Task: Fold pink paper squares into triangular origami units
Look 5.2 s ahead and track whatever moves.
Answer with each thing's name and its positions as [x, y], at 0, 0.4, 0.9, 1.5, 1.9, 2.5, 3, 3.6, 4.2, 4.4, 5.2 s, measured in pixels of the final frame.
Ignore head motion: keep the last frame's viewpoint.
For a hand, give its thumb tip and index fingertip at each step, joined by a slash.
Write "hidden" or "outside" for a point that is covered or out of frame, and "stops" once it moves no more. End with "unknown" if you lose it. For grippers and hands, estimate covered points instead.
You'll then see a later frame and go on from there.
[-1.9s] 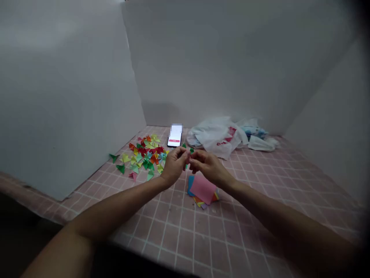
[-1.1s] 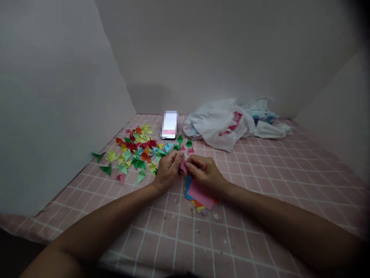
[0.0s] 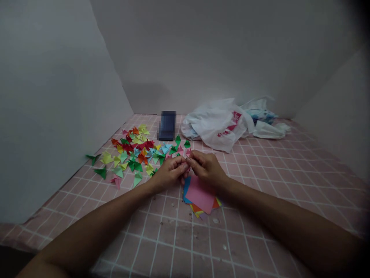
folded pink origami paper: [187, 162] [186, 164] [189, 163] [187, 164] [186, 161] [185, 159] [185, 158] [182, 156] [178, 153] stops
left hand: [193, 164]/[186, 171] [193, 165]/[185, 172] [192, 163]/[182, 173] [190, 162]/[185, 172] [188, 160]/[184, 168] [186, 157]/[182, 158] [185, 157]/[181, 157] [184, 157]/[180, 157] [179, 152]/[173, 154] [177, 152]/[171, 154] [182, 156]/[177, 155]
right hand: [187, 159]/[195, 167] [186, 160]/[194, 169] [186, 154]/[196, 165] [188, 154]/[193, 169] [185, 157]/[190, 167] [186, 159]/[187, 158] [188, 159]/[186, 157] [189, 160]/[187, 159] [186, 163]/[177, 152] [185, 166]/[176, 152] [188, 157]/[184, 157]

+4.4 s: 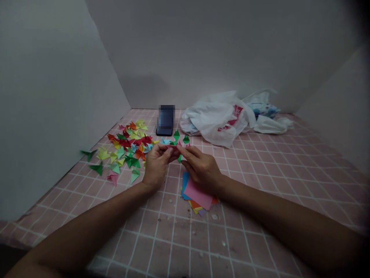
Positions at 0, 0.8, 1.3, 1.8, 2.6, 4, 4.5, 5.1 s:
folded pink origami paper: [175, 148] [178, 149] [182, 152] [180, 153] [182, 156] [183, 150] [185, 150] [186, 152]
left hand: [175, 147]/[169, 149] [180, 151]/[175, 151] [181, 154]/[181, 154] [182, 155]/[182, 156] [180, 157]/[182, 158] [178, 154]/[178, 153] [178, 153]/[186, 150] [180, 155]/[187, 148]
right hand: [184, 161]/[173, 147] [187, 152]/[182, 152] [185, 152]/[188, 153] [182, 155]/[186, 159] [184, 158]/[185, 162] [187, 150]/[190, 154] [188, 150]/[191, 154] [188, 152]/[194, 152]

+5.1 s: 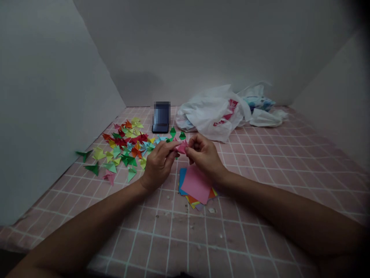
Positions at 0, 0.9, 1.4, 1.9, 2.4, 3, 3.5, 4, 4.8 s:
folded pink origami paper: [182, 148] [182, 153] [180, 156] [180, 157] [182, 159] [182, 160] [181, 159] stops
left hand: [176, 152]/[182, 144] [179, 153]/[177, 147] [178, 155]/[177, 149] [178, 155]/[177, 149] [179, 153]/[177, 150] [179, 152]/[177, 151] [175, 146]/[177, 152] [177, 148]/[177, 150] [179, 151]/[177, 148]
right hand: [184, 148]/[190, 147] [181, 149]/[186, 150] [178, 149]/[184, 155] [177, 154]/[182, 157] [178, 153]/[183, 158] stops

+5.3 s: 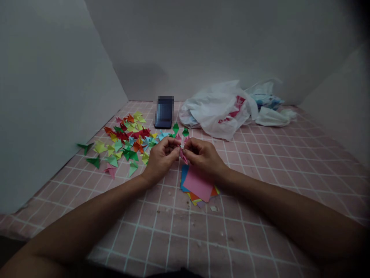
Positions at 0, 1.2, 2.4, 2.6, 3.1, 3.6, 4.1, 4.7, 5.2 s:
folded pink origami paper: [183, 154] [179, 143] [185, 147] [186, 147] [185, 147] [184, 149] [183, 153] stops
left hand: [181, 149]/[180, 146] [174, 143]/[171, 144] [180, 150]/[175, 152] [181, 153]/[177, 155] [183, 155]/[178, 155] [184, 152]/[179, 153] [184, 149]/[184, 149] [183, 149]/[181, 151] [182, 146]/[180, 151]
right hand: [183, 151]/[186, 156] [179, 147]/[188, 150] [182, 149]/[186, 145] [184, 149]/[187, 143] [183, 150]/[186, 142] [182, 151]/[187, 144] [179, 154]/[186, 150] [178, 156]/[185, 152] [180, 147]/[185, 153]

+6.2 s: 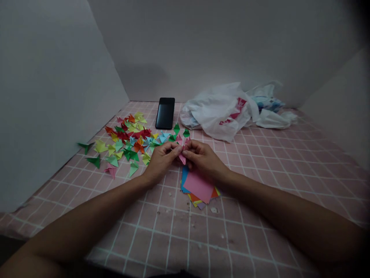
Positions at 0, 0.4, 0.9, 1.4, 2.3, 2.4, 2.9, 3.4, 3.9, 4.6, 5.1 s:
left hand: [184, 146]/[183, 154] [185, 147]/[183, 153] [185, 147]/[182, 153] [184, 146]/[183, 152] [183, 147]/[182, 157] [183, 147]/[182, 156] [185, 150]/[183, 153] [186, 155]/[182, 159] [186, 152]/[182, 156] stops

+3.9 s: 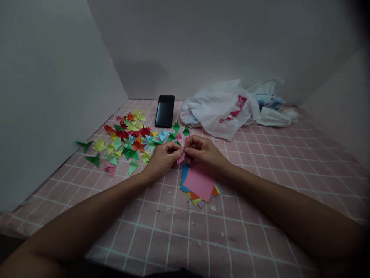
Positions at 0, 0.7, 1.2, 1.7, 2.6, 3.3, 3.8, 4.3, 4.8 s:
folded pink origami paper: [182, 155] [182, 155] [182, 155] [184, 156] [184, 146] [181, 142] stops
left hand: [185, 151]/[182, 155] [185, 148]/[182, 155] [185, 149]/[181, 155] [189, 154]/[185, 155] [182, 146]/[179, 141] [177, 141]/[173, 137] [179, 141]/[173, 137] [181, 144]/[178, 142] [184, 147]/[181, 146]
right hand: [182, 151]/[187, 149] [182, 151]/[187, 150] [182, 150]/[187, 150] [184, 147]/[190, 151] [188, 142]/[191, 146] [188, 141]/[191, 146] [185, 143]/[185, 138] [180, 147]/[187, 149] [182, 148]/[187, 150]

